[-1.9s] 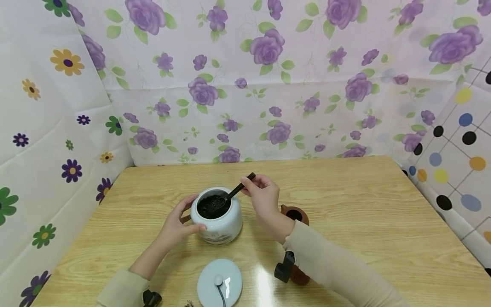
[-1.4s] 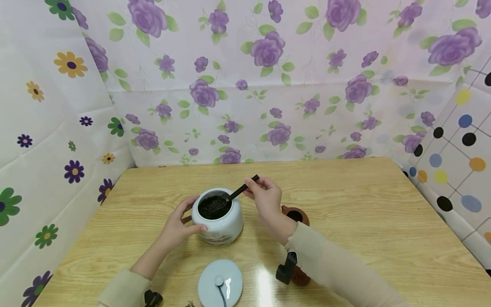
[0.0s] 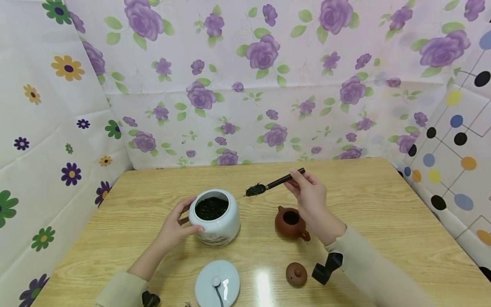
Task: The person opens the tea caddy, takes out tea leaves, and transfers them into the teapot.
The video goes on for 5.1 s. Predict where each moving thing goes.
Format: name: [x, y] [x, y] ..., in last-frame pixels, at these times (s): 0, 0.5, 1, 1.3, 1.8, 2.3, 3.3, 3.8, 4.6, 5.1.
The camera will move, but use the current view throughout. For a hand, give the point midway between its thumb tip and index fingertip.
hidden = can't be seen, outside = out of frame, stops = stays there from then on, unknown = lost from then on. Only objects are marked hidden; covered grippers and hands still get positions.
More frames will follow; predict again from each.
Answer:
dark wooden tea scoop: [275, 182] [297, 193] [315, 202] [319, 204] [314, 205] [314, 202] [291, 192] [263, 189] [226, 195] [223, 198]
right hand: [290, 171] [310, 181] [326, 191] [330, 193] [322, 192] [318, 190] [301, 180] [272, 176] [230, 185] [223, 191]

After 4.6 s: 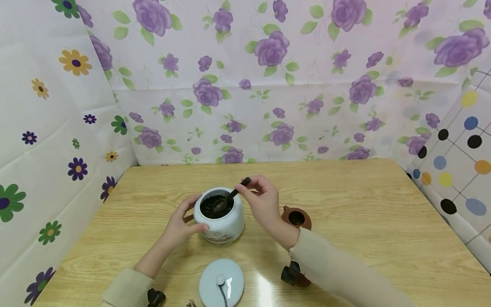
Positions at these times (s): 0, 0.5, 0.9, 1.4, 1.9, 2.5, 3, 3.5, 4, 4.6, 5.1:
dark wooden tea scoop: [232, 194] [229, 197] [229, 197] [232, 198] [230, 201] [233, 200] [237, 197] [242, 196] [253, 195] [278, 198] [302, 202]
right hand: [236, 184] [229, 190] [226, 191] [229, 191] [231, 190] [238, 186] [245, 184] [252, 181] [265, 181] [291, 185] [315, 192]

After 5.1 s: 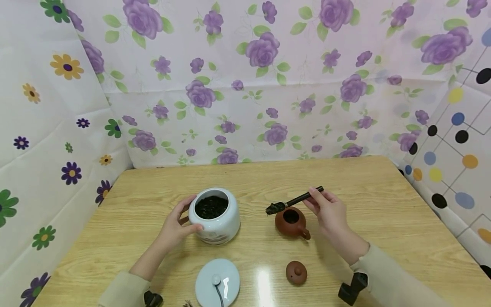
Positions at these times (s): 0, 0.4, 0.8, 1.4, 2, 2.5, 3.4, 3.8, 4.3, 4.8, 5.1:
dark wooden tea scoop: [295, 200] [310, 202] [312, 204] [308, 202] [323, 200] [334, 209] [334, 235] [335, 237] [335, 239] stops
right hand: [308, 190] [319, 190] [317, 187] [313, 185] [332, 183] [345, 193] [335, 214] stops

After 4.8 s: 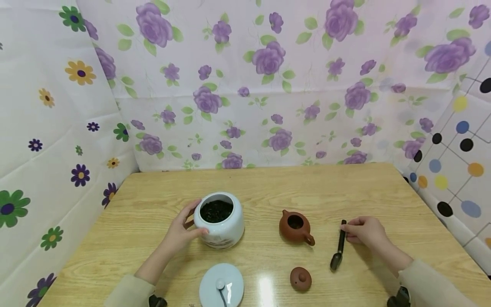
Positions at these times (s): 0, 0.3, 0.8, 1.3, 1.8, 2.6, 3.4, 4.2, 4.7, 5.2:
small brown clay teapot lid: [301, 279] [301, 279] [301, 279] [301, 279] [301, 279] [301, 279] [301, 279] [301, 279] [303, 272] [305, 256]
left hand: [204, 212] [204, 212] [205, 211] [226, 206] [248, 204] [281, 206] [291, 216] stops
right hand: [339, 224] [339, 222] [334, 215] [328, 216] [314, 220] [300, 243] [294, 268] [294, 273] [296, 267] [298, 253]

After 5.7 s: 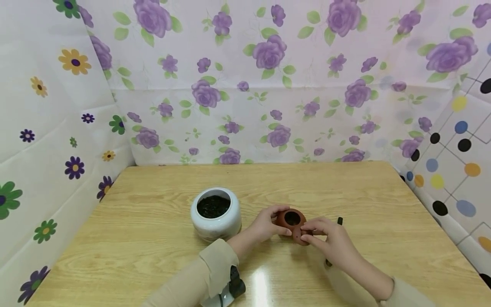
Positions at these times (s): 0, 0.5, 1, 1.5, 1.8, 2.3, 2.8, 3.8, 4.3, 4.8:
small brown clay teapot lid: [302, 234] [297, 220] [294, 218] stops
right hand: [296, 232] [293, 217] [288, 214] [287, 214] [287, 214] [291, 212] [284, 216] [250, 238] [230, 253] [218, 262]

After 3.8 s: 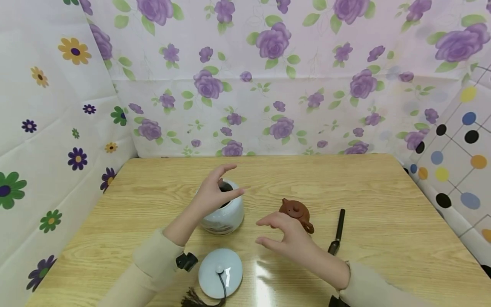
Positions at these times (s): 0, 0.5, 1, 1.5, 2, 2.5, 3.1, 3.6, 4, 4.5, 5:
pale porcelain caddy lid with tassel: [220, 273] [220, 273] [220, 273] [220, 273] [222, 264] [223, 265] [220, 270] [222, 270] [226, 264] [232, 252] [236, 236]
left hand: [238, 177] [218, 179] [207, 189] [206, 195] stops
right hand: [253, 230] [233, 244] [222, 254] [216, 261] [216, 266] [217, 268] [216, 267] [221, 263] [227, 254] [234, 244] [236, 229]

